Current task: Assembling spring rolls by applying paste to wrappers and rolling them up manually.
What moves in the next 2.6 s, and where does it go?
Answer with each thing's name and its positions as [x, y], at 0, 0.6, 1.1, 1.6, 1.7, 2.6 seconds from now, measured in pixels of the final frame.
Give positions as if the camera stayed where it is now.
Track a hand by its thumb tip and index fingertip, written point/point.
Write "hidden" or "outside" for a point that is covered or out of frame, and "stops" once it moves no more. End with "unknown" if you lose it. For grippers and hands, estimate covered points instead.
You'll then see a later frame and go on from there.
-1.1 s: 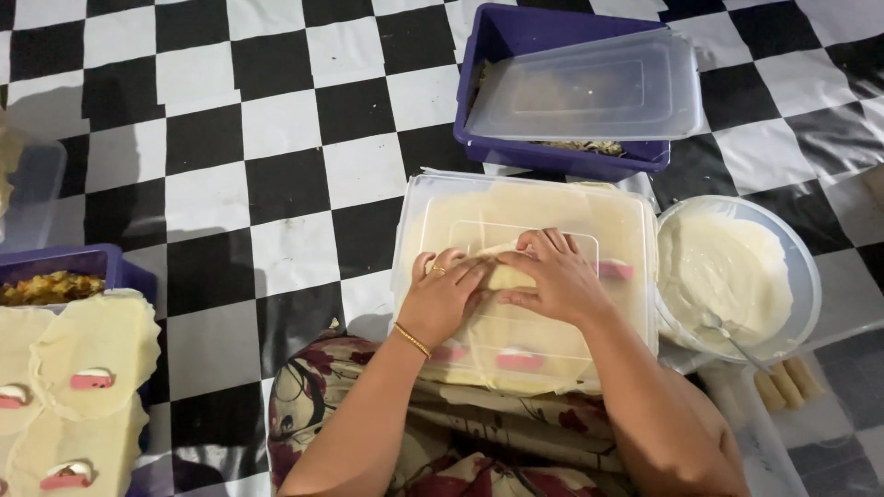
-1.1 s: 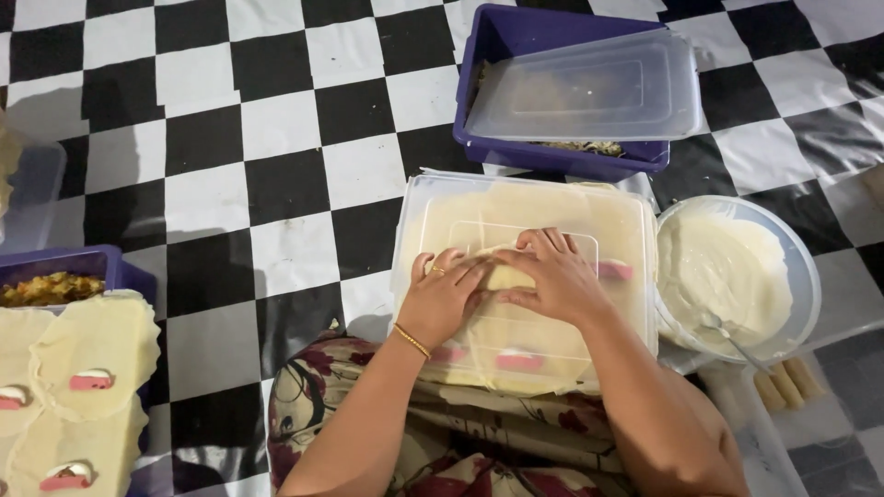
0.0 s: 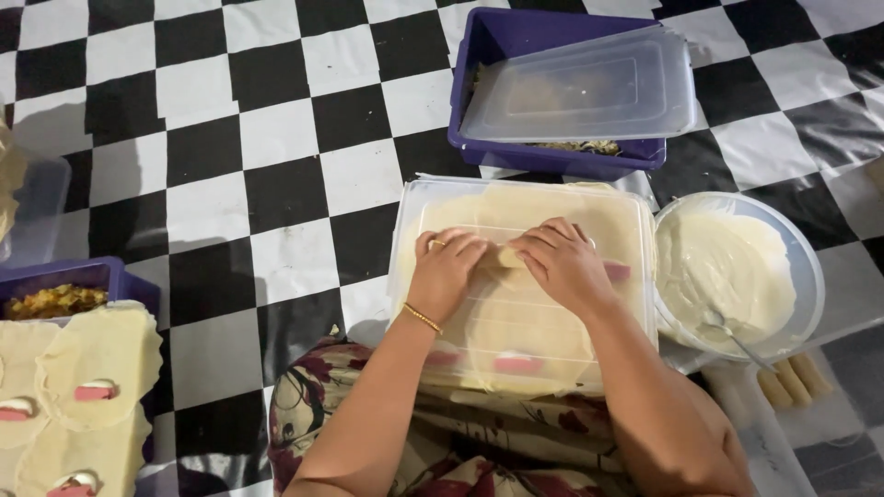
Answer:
pale spring roll: [506, 257] [512, 305] [528, 340] [730, 348] [788, 340] [791, 332]
left hand: [479, 259]/[491, 241] [493, 272]/[524, 263] [441, 303]/[541, 299] [636, 463]/[685, 484] [626, 477]/[646, 475] [387, 350]/[394, 344]
right hand: [521, 260]/[514, 246] [517, 283]/[515, 261] [514, 417]/[535, 318] [774, 352]/[742, 328] [818, 350]/[802, 326] [809, 342]/[812, 333]

